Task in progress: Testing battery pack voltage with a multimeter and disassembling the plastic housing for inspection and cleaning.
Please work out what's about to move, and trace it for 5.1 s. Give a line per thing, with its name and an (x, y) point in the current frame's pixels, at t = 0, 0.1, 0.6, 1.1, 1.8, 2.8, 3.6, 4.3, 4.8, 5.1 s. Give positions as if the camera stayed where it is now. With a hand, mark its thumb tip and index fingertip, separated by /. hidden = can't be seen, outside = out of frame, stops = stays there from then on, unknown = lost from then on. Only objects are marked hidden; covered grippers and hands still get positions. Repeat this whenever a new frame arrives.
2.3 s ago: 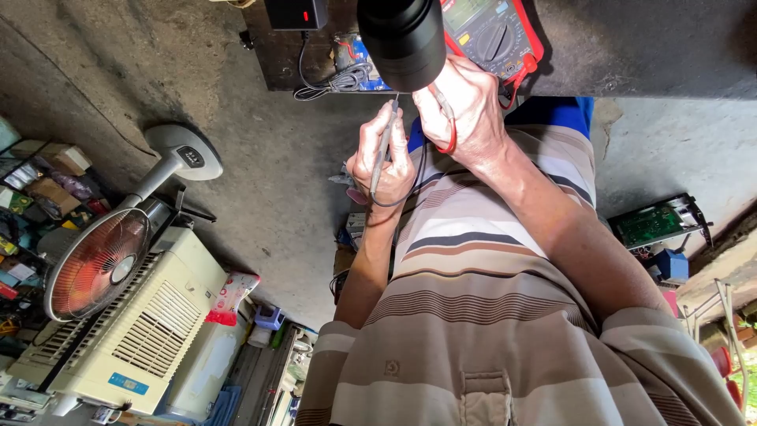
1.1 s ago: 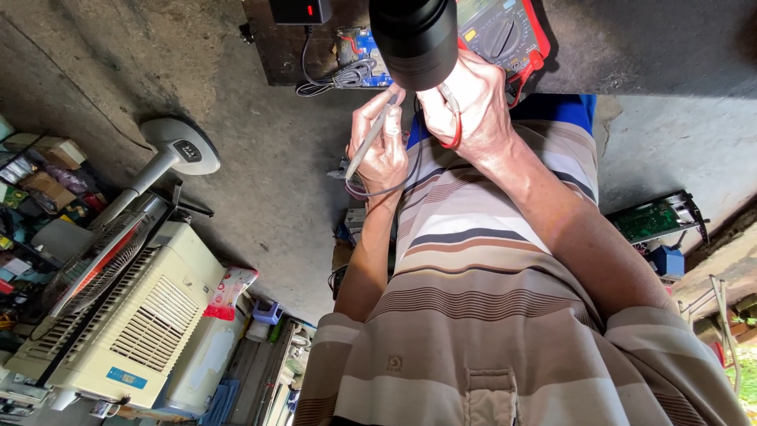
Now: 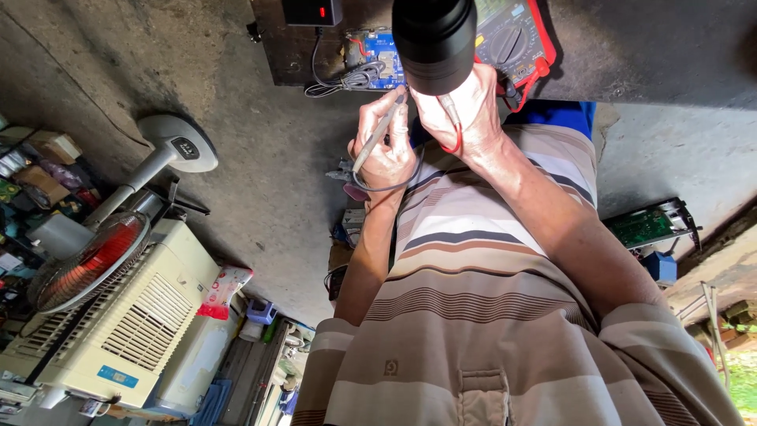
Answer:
gray test probe with black lead: (377, 134) (376, 134) (376, 136) (377, 136) (377, 136) (378, 134) (391, 124) (395, 118) (389, 127) (393, 114)
test probe with red lead: (448, 106) (451, 107) (459, 108) (457, 111) (453, 112) (448, 109) (447, 91) (450, 79) (443, 89) (445, 89)
left hand: (399, 108)/(396, 93) (398, 107)/(396, 92) (397, 108)/(396, 94) (397, 105)/(396, 93) (398, 106)/(397, 93) (397, 104)/(395, 89) (398, 106)/(408, 98) (399, 105)/(407, 101) (396, 109)/(406, 107) (398, 103)/(401, 90)
right hand: (420, 71)/(444, 96) (419, 71)/(443, 96) (417, 66)/(425, 74) (413, 65)/(425, 66) (415, 63)/(441, 44) (410, 63)/(459, 27) (423, 60)/(417, 45) (429, 61)/(428, 41) (416, 66)/(424, 76) (419, 59)/(422, 78)

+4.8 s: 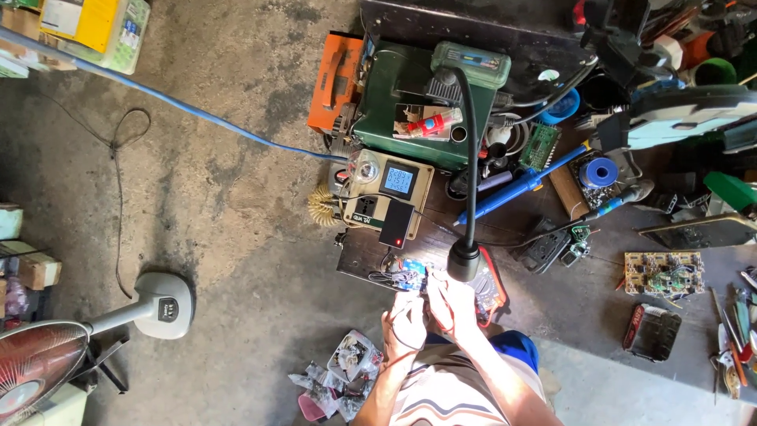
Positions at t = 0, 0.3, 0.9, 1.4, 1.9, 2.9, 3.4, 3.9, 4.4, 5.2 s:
red digital multimeter: (487, 288) (487, 288) (487, 288) (487, 288) (477, 274) (485, 276) (526, 372) (574, 345) hidden hidden
gray test probe with black lead: (409, 312) (411, 307) (439, 312) (531, 369) (544, 388) (528, 388) (541, 368) (577, 351) hidden hidden
test probe with red lead: (444, 301) (444, 301) (452, 329) (539, 369) (546, 384) (534, 384) (543, 371) (588, 358) hidden hidden
black plastic battery housing shell: (652, 333) (652, 333) (652, 333) (652, 333) (652, 333) (652, 333) (652, 333) (652, 333) (652, 333) (547, 334)
left hand: (417, 302)/(421, 304) (417, 300)/(418, 295) (448, 325)/(449, 318) (485, 316)/(486, 307) (485, 283)/(475, 293) (506, 292)/(474, 266) (529, 397)/(521, 363) (573, 360)/(573, 329) (612, 399)/(613, 391) (531, 340)/(560, 324)
right hand: (430, 284)/(433, 291) (432, 281)/(431, 292) (443, 333)/(436, 326) (527, 355)/(518, 354) (530, 366)/(527, 357) (520, 381)/(528, 361) (539, 376)/(550, 347) (553, 369)/(592, 347) (594, 341)/(600, 333) (567, 368)/(609, 340)

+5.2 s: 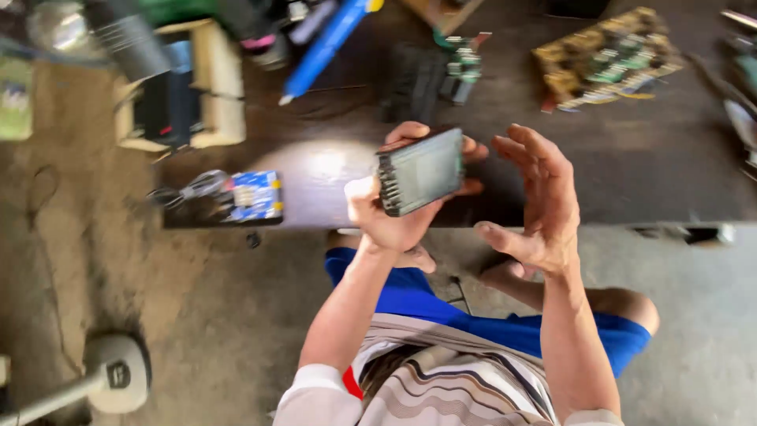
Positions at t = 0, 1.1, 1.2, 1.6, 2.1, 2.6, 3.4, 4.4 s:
black plastic battery housing shell: (421, 172) (380, 200) (378, 205) (383, 173) (395, 181) stops
left hand: (379, 180)/(425, 136) (321, 183)/(367, 171) (321, 192)/(364, 177) (403, 210)/(389, 159) (407, 208)/(381, 142) (400, 203)/(376, 153) (404, 206)/(375, 169) (409, 217)/(378, 172)
right hand: (483, 226)/(527, 138) (387, 229)/(401, 168) (389, 229)/(396, 167) (412, 193)/(409, 163) (418, 206)/(422, 198) (408, 204)/(421, 197) (414, 204)/(421, 203) (415, 210)/(421, 210)

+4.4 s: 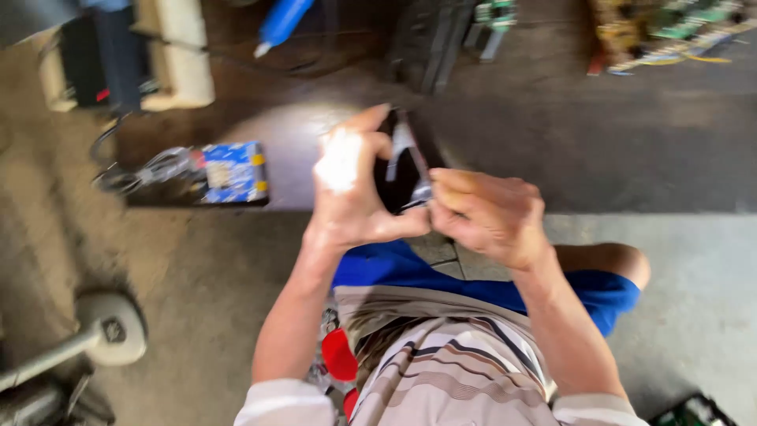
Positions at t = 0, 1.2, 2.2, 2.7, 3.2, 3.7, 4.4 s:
black plastic battery housing shell: (402, 163) (406, 158) (404, 161) (404, 154) (399, 145) (392, 153) (395, 159)
left hand: (424, 207)/(389, 155) (417, 206)/(374, 172) (414, 196)/(376, 170) (421, 187)/(382, 162) (399, 165)/(380, 170) (380, 201)/(371, 178) (405, 203)/(376, 141)
right hand: (431, 199)/(439, 199) (445, 184)/(455, 184) (438, 179)/(443, 181) (434, 169)/(438, 177) (429, 171)/(435, 171) (432, 199)/(443, 183) (425, 189)/(434, 172)

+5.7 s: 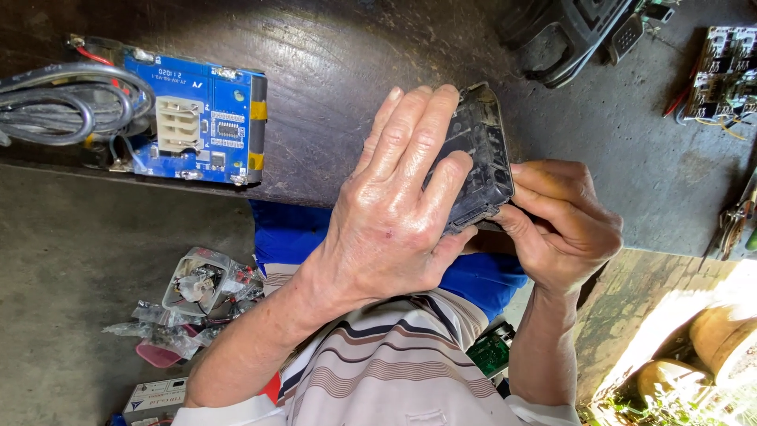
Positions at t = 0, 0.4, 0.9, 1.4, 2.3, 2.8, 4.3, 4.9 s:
black plastic battery housing shell: (473, 160) (475, 159) (490, 167) (492, 187) (512, 197) (518, 200) (594, 228) (601, 230)
left hand: (466, 226)/(456, 165) (466, 225)/(455, 170) (478, 213)/(475, 182) (492, 232)/(491, 193) (420, 250)/(395, 227) (364, 273)/(350, 264) (558, 271)/(614, 205) (572, 272)/(630, 211)
right hand: (491, 203)/(509, 194) (494, 206)/(509, 187) (499, 220)/(564, 187) (488, 237)/(534, 178) (484, 246)/(601, 175) (491, 242)/(611, 178) (643, 279)/(617, 154) (637, 264)/(609, 155)

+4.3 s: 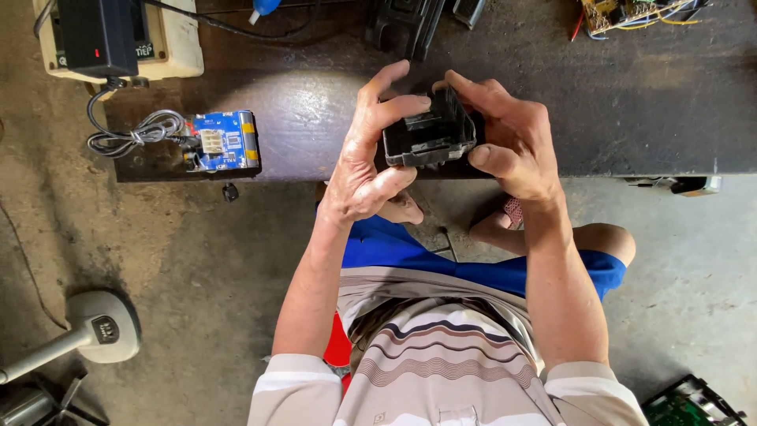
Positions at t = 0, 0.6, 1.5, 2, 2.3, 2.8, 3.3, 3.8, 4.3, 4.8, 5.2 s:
black plastic battery housing shell: (428, 128) (431, 127) (397, 140) (400, 129) (400, 130) (402, 131) (404, 139) (393, 149) (385, 162) stops
left hand: (412, 166)/(422, 105) (412, 160)/(422, 102) (406, 190)/(401, 110) (418, 179)/(389, 138) (417, 182)/(377, 158) (434, 196)/(394, 84) (425, 193)/(380, 76) (392, 111)/(383, 100) (379, 122)/(383, 125) (383, 121)/(387, 125) (379, 120)/(380, 119)
right hand: (474, 152)/(452, 77) (467, 142)/(443, 80) (434, 184)/(439, 93) (431, 174)/(441, 101) (429, 172)/(435, 124) (436, 173)/(435, 130) (426, 189)/(458, 93) (416, 191)/(431, 141) (419, 200)/(422, 154) stops

